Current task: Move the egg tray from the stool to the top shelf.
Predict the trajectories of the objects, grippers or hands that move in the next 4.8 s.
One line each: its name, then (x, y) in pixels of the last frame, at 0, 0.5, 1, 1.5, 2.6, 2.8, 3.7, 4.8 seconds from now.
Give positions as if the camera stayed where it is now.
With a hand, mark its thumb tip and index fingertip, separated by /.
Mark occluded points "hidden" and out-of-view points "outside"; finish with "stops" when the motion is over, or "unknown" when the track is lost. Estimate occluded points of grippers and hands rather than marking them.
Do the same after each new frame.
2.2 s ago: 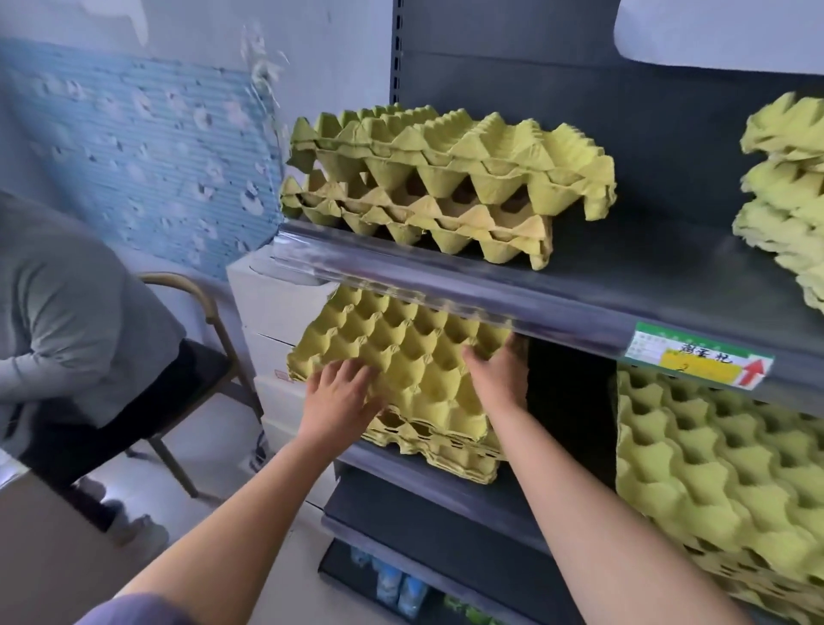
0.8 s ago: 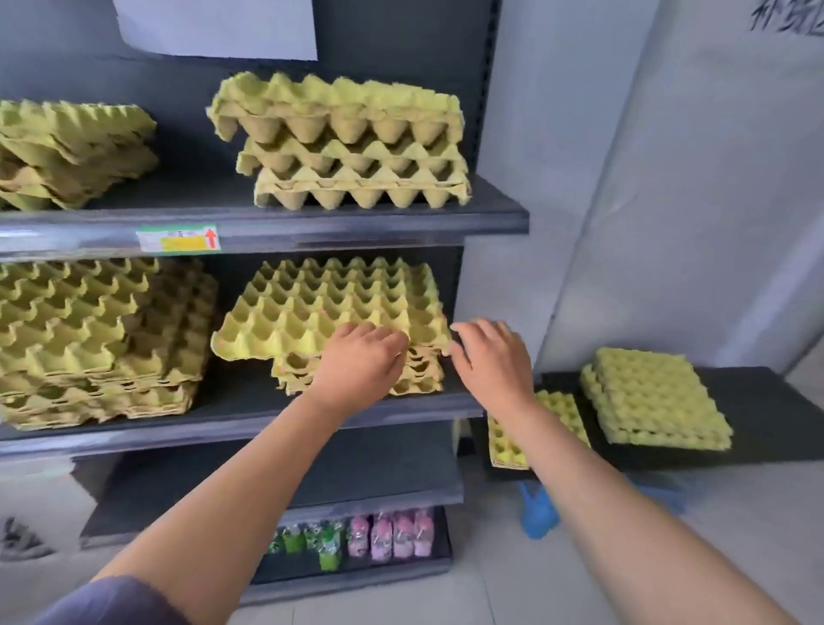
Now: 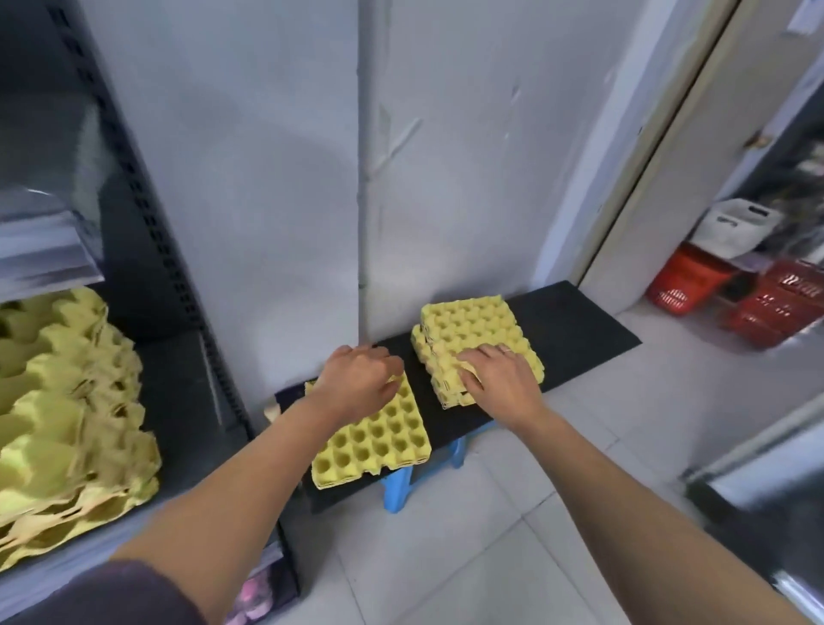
yellow egg tray: (369, 428) (369, 428) (368, 420) (369, 421) (369, 414) (367, 425) (363, 401) (397, 388)
left hand: (400, 371)/(401, 360) (377, 407)/(376, 403) (336, 449)/(320, 439) (326, 445)/(321, 454) (323, 450)/(315, 447) (323, 446)/(315, 454) (324, 438)/(314, 433) (335, 438)/(268, 410)
right hand: (463, 372)/(463, 363) (443, 378)/(438, 365) (413, 417)/(422, 420) (423, 421)/(423, 425) (417, 412)/(414, 402) (416, 417)/(412, 410) (417, 396)/(410, 382) (455, 384)/(463, 332)

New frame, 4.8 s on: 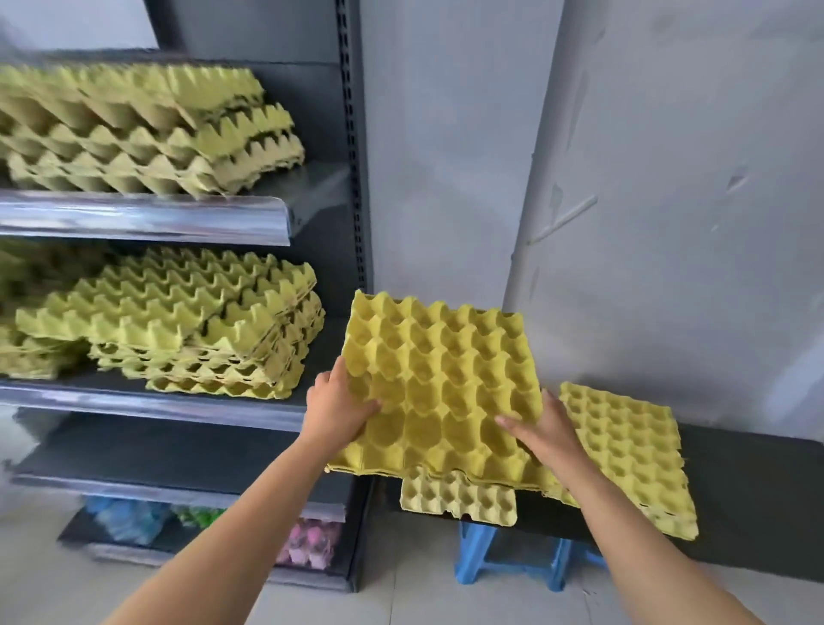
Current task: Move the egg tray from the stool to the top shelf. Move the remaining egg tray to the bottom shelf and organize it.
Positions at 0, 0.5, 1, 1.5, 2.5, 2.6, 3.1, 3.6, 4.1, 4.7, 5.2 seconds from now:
yellow egg tray: (438, 387) (286, 391) (33, 393) outside outside outside outside outside stops
left hand: (381, 398)/(354, 359) (187, 426)/(144, 370) outside outside outside outside outside outside (265, 159)/(278, 157) (504, 310)/(511, 305) (462, 418)/(466, 406)
right hand: (495, 416)/(533, 384) (337, 414)/(389, 357) (35, 418)/(127, 337) outside outside outside outside outside (316, 162)/(348, 154) (568, 331)/(574, 323) (534, 441)/(539, 433)

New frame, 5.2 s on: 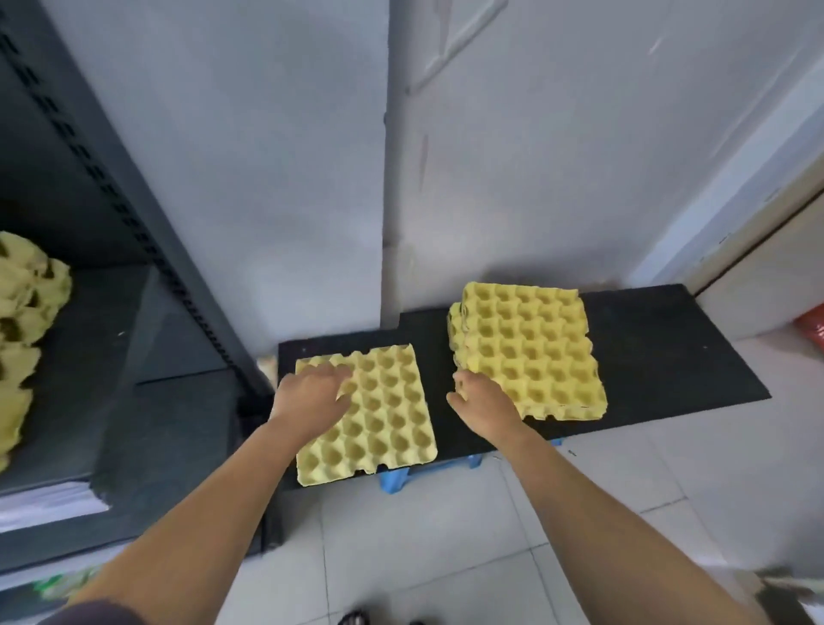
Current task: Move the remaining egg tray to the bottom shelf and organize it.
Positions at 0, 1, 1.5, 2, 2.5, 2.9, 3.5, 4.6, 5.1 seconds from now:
pale yellow egg tray: (367, 412) (369, 359) (385, 250) (147, 215) hidden hidden hidden hidden hidden
left hand: (347, 388)/(350, 363) (313, 377)/(287, 355) (287, 277)/(242, 229) unknown
right hand: (449, 390)/(454, 372) (422, 371)/(450, 361) (475, 285)/(503, 278) (526, 287)/(584, 212) unknown

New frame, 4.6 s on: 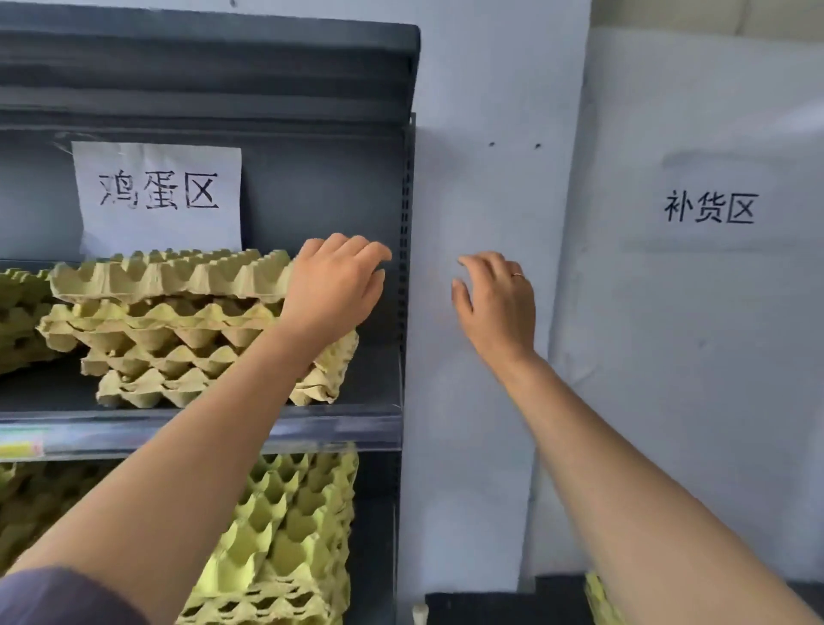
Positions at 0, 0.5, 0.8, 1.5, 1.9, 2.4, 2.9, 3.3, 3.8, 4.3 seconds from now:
yellow egg tray: (599, 599) (599, 599) (599, 599) (691, 588) (685, 594) (684, 601) (684, 602) (682, 598) (685, 599) (698, 565)
left hand: (376, 268)/(380, 261) (645, 452)/(630, 449) (660, 529)/(658, 520) (634, 617)/(612, 584) outside/(603, 611) outside/(603, 613) outside/(602, 609) (629, 623)/(603, 602) outside/(601, 602) (637, 590)/(611, 571)
right hand: (460, 279)/(460, 268) (736, 459)/(720, 450) (751, 539)/(742, 532) outside outside outside outside outside outside (741, 603)/(756, 602)

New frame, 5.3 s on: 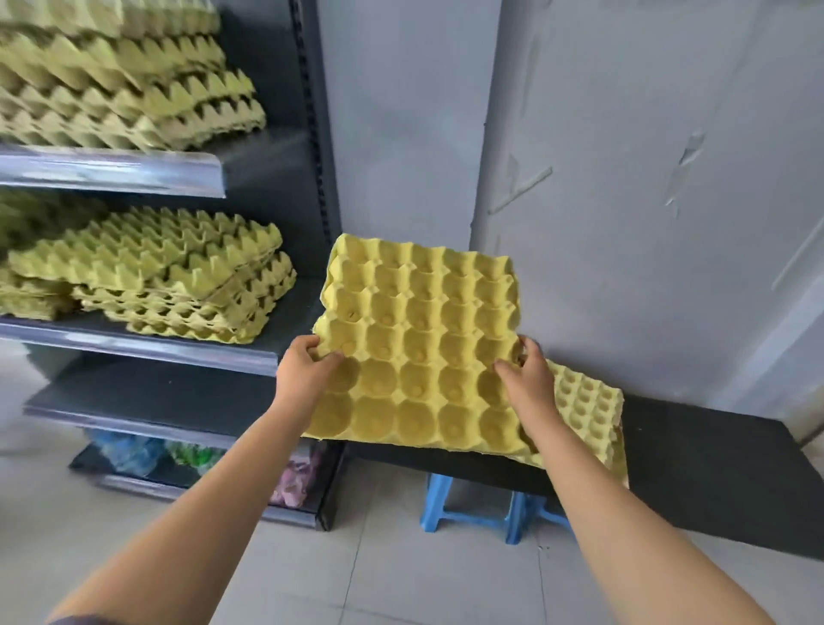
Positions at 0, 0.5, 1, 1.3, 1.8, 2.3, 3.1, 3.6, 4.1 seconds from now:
yellow egg tray: (418, 344) (163, 367) outside outside outside outside outside outside outside
left hand: (342, 347)/(318, 336) (32, 391)/(18, 381) outside outside outside outside outside outside (291, 97)/(298, 94)
right hand: (497, 357)/(519, 333) (250, 361)/(282, 331) (59, 322)/(104, 280) outside outside outside outside outside (328, 96)/(341, 84)

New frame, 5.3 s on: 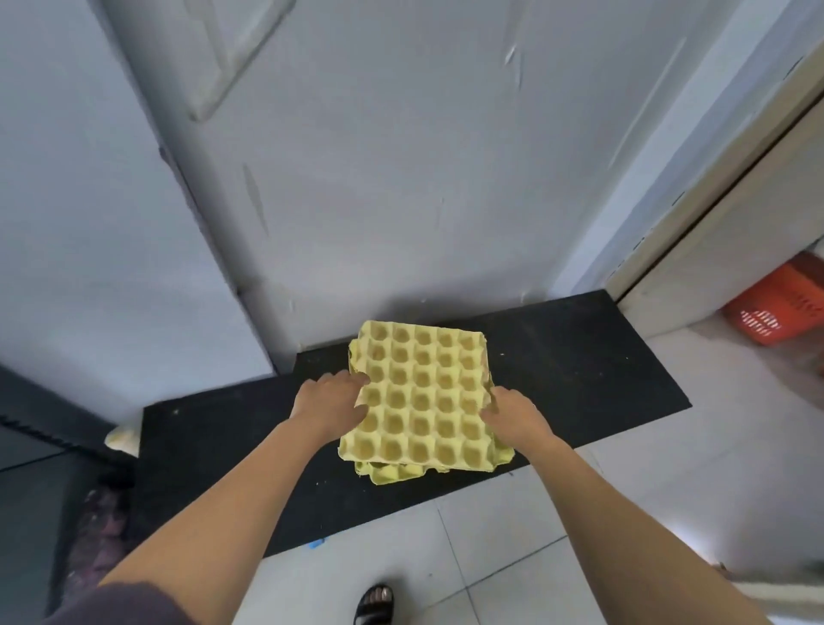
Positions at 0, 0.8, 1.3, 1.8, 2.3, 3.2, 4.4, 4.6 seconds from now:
pale yellow egg tray: (420, 394) (422, 336) (334, 300) hidden hidden hidden hidden hidden
left hand: (367, 399)/(368, 371) (360, 347)/(335, 337) (145, 346)/(135, 318) unknown
right hand: (484, 409)/(488, 403) (489, 354)/(492, 362) (467, 295)/(474, 291) unknown

